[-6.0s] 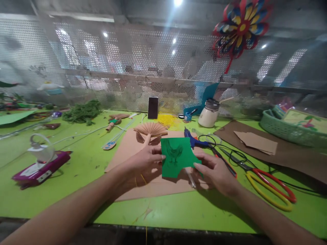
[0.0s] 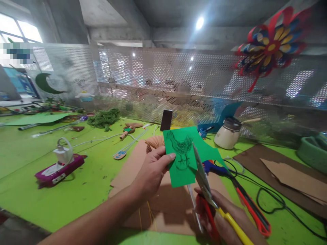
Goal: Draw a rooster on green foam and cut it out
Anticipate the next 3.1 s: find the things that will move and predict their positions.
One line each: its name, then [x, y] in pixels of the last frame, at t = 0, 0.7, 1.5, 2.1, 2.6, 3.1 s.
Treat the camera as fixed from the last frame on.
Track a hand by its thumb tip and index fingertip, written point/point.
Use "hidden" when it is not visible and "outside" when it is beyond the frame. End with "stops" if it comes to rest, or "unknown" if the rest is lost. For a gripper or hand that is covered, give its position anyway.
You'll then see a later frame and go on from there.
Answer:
green foam sheet with rooster drawing: [185, 152] [186, 152] [184, 155] [182, 161] [186, 176] [175, 135]
scissors with red and yellow handles: [212, 203] [212, 203] [212, 200] [213, 201] [222, 199] [227, 183]
left hand: [181, 154]/[183, 150] [181, 154]/[183, 150] [178, 154]/[180, 146] [171, 146]/[173, 144] [178, 176]/[184, 164] [171, 143]/[169, 151]
right hand: [209, 209]/[192, 188] [208, 207]/[191, 189] [207, 199]/[192, 189] [206, 200]/[192, 189] [216, 196]/[203, 189] [213, 173]/[209, 176]

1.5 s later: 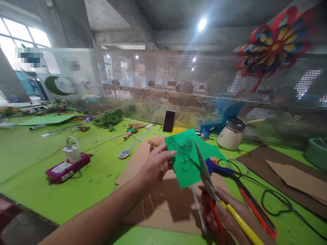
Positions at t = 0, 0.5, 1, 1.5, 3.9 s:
green foam sheet with rooster drawing: [188, 154] [185, 160] [190, 175] [179, 134] [187, 147]
scissors with red and yellow handles: [216, 199] [216, 200] [226, 197] [231, 182] [209, 204]
left hand: [181, 153]/[184, 145] [175, 145]/[176, 143] [181, 174]/[187, 163] [175, 142]/[172, 150] [187, 157]/[187, 167]
right hand: [210, 197]/[195, 188] [209, 198]/[195, 187] [219, 194]/[207, 188] [216, 172]/[212, 175] [203, 190]/[188, 200]

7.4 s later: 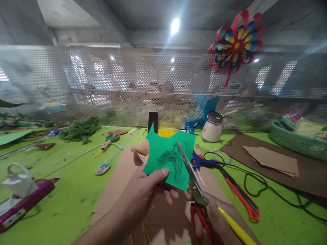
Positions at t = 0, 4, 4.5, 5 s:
green foam sheet with rooster drawing: [170, 158] [179, 173] [171, 174] [170, 175]
left hand: [175, 170]/[178, 189] [176, 167]/[179, 169] [172, 167]/[169, 167] [171, 166]/[167, 171]

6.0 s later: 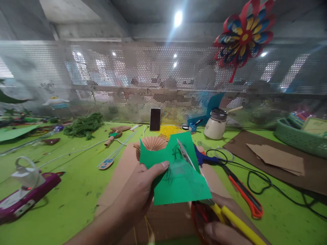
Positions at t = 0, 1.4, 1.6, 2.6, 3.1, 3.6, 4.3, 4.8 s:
green foam sheet with rooster drawing: [176, 171] [175, 172] [175, 172] [179, 175] [180, 175] [181, 176] [181, 176] [178, 174]
left hand: [173, 163]/[165, 169] [175, 164]/[169, 167] [173, 162]/[169, 166] [173, 166]/[162, 181] [176, 167]/[173, 177] [176, 167]/[167, 186] [174, 169]/[169, 187] [175, 167]/[173, 173]
right hand: [191, 223]/[190, 216] [205, 235]/[203, 230] [206, 238]/[205, 230] [197, 217]/[187, 202] unknown

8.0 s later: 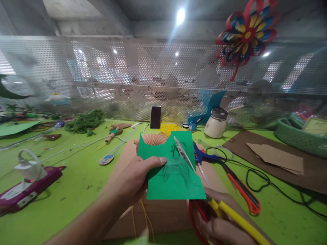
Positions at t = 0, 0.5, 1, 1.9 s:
left hand: [171, 161]/[167, 162] [174, 162]/[174, 168] [172, 167]/[172, 169] [170, 163]/[167, 170]
right hand: [198, 233]/[197, 222] [211, 234]/[198, 220] [201, 227]/[198, 222] [193, 229]/[197, 218]

